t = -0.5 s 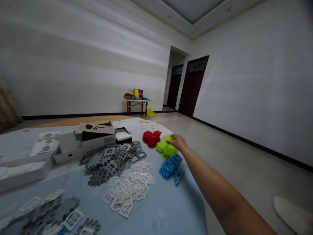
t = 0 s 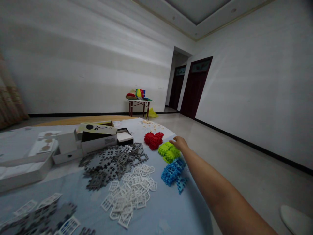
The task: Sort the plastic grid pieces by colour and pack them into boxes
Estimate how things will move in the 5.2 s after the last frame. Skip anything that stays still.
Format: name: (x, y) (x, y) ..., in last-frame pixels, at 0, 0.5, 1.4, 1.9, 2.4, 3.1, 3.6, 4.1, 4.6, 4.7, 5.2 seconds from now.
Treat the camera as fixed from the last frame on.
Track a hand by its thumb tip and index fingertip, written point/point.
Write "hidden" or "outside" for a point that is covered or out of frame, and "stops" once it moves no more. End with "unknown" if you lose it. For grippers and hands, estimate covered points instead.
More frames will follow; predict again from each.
grey toothed frame piece: outside outside outside (133, 186) (133, 172) hidden hidden hidden hidden hidden hidden
white window grid piece: (69, 226) (69, 226) (69, 226) (69, 226) (69, 226) (69, 226) (94, 211) (140, 191) hidden hidden hidden
right hand: (170, 141)/(174, 139) (134, 182)/(133, 174) outside (137, 202)/(120, 187) (131, 187)/(130, 168) (77, 225)/(79, 209) (89, 222)/(93, 221) (139, 193)/(138, 191) (142, 192)/(140, 191) stops

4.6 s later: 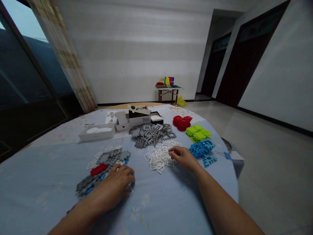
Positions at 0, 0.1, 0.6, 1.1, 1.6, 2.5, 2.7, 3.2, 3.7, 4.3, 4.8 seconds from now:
white window grid piece: (130, 190) (130, 189) (129, 190) (149, 150) hidden hidden hidden hidden hidden hidden hidden
grey toothed tile: hidden hidden hidden hidden (113, 159) (114, 156) (129, 141) hidden hidden hidden hidden
grey toothed tile: hidden hidden hidden hidden hidden (125, 155) (125, 155) (125, 155) (122, 155) (127, 141) (140, 135)
left hand: (128, 192)/(136, 188) (127, 192)/(133, 190) (128, 193)/(134, 186) (150, 152)/(146, 148) (107, 184)/(112, 169) (117, 149)/(115, 157) (132, 137)/(130, 143) (129, 149)/(126, 149) (125, 154)/(123, 157) (124, 137)/(122, 143) (116, 136)/(115, 138)

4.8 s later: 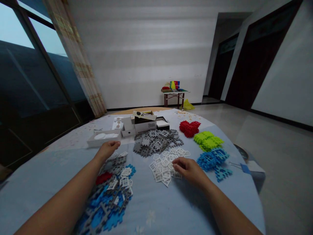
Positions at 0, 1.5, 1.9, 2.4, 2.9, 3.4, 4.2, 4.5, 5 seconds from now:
white window grid piece: (124, 182) (141, 159) (156, 179) (156, 179) (156, 179) (156, 179) hidden hidden hidden
white window grid piece: (126, 172) (126, 172) (126, 172) (126, 173) (134, 171) (143, 169) (158, 189) stops
left hand: (122, 143)/(121, 144) (143, 163)/(143, 160) (125, 166)/(124, 162) (124, 172)/(126, 168) (127, 170)/(128, 170) (141, 167)/(141, 166) (129, 172)/(128, 172) (131, 173)/(126, 179) (127, 164)/(127, 170)
right hand: (174, 166)/(172, 167) (179, 162)/(176, 161) (177, 162)/(175, 162) (175, 173)/(173, 174) (183, 177)/(180, 178) (184, 176)/(181, 178) (175, 160)/(173, 161) (178, 165)/(176, 166) (176, 165)/(175, 168)

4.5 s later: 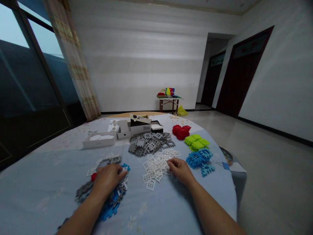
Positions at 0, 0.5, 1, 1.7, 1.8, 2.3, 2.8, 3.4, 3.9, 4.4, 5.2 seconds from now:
blue toothed frame piece: (125, 168) (125, 168) (125, 168) (125, 163) (125, 159) (151, 161) (188, 152) (193, 156) hidden hidden hidden
red toothed tile: (94, 177) (94, 177) (94, 177) (94, 177) (94, 177) (94, 177) (94, 177) (94, 177) (94, 177) (98, 169) (152, 149)
left hand: (126, 171)/(121, 177) (123, 162)/(123, 168) (126, 159)/(125, 158) (129, 166)/(127, 155) (131, 161)/(127, 150) (149, 166)/(146, 153) (150, 169)/(146, 154) (123, 159)/(122, 153) (100, 168)/(99, 168) (102, 167)/(99, 172) (141, 162)/(142, 163)
right hand: (169, 163)/(167, 165) (168, 163)/(166, 166) (168, 163)/(166, 166) (167, 164)/(165, 166) (167, 164)/(165, 167) (156, 175)/(157, 155) (186, 160)/(184, 144) (190, 158)/(186, 146) (155, 174)/(153, 171) (161, 171)/(159, 170) (155, 159)/(154, 142)

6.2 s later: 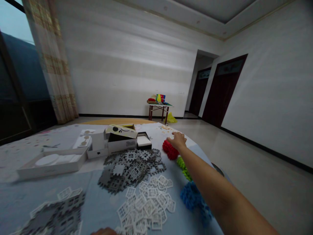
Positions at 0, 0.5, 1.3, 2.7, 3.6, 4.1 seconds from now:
right hand: (168, 139)/(171, 135) (139, 201)/(135, 197) (146, 211)/(141, 209) (139, 220)/(133, 218) (140, 219)/(134, 218) (143, 215)/(138, 212)

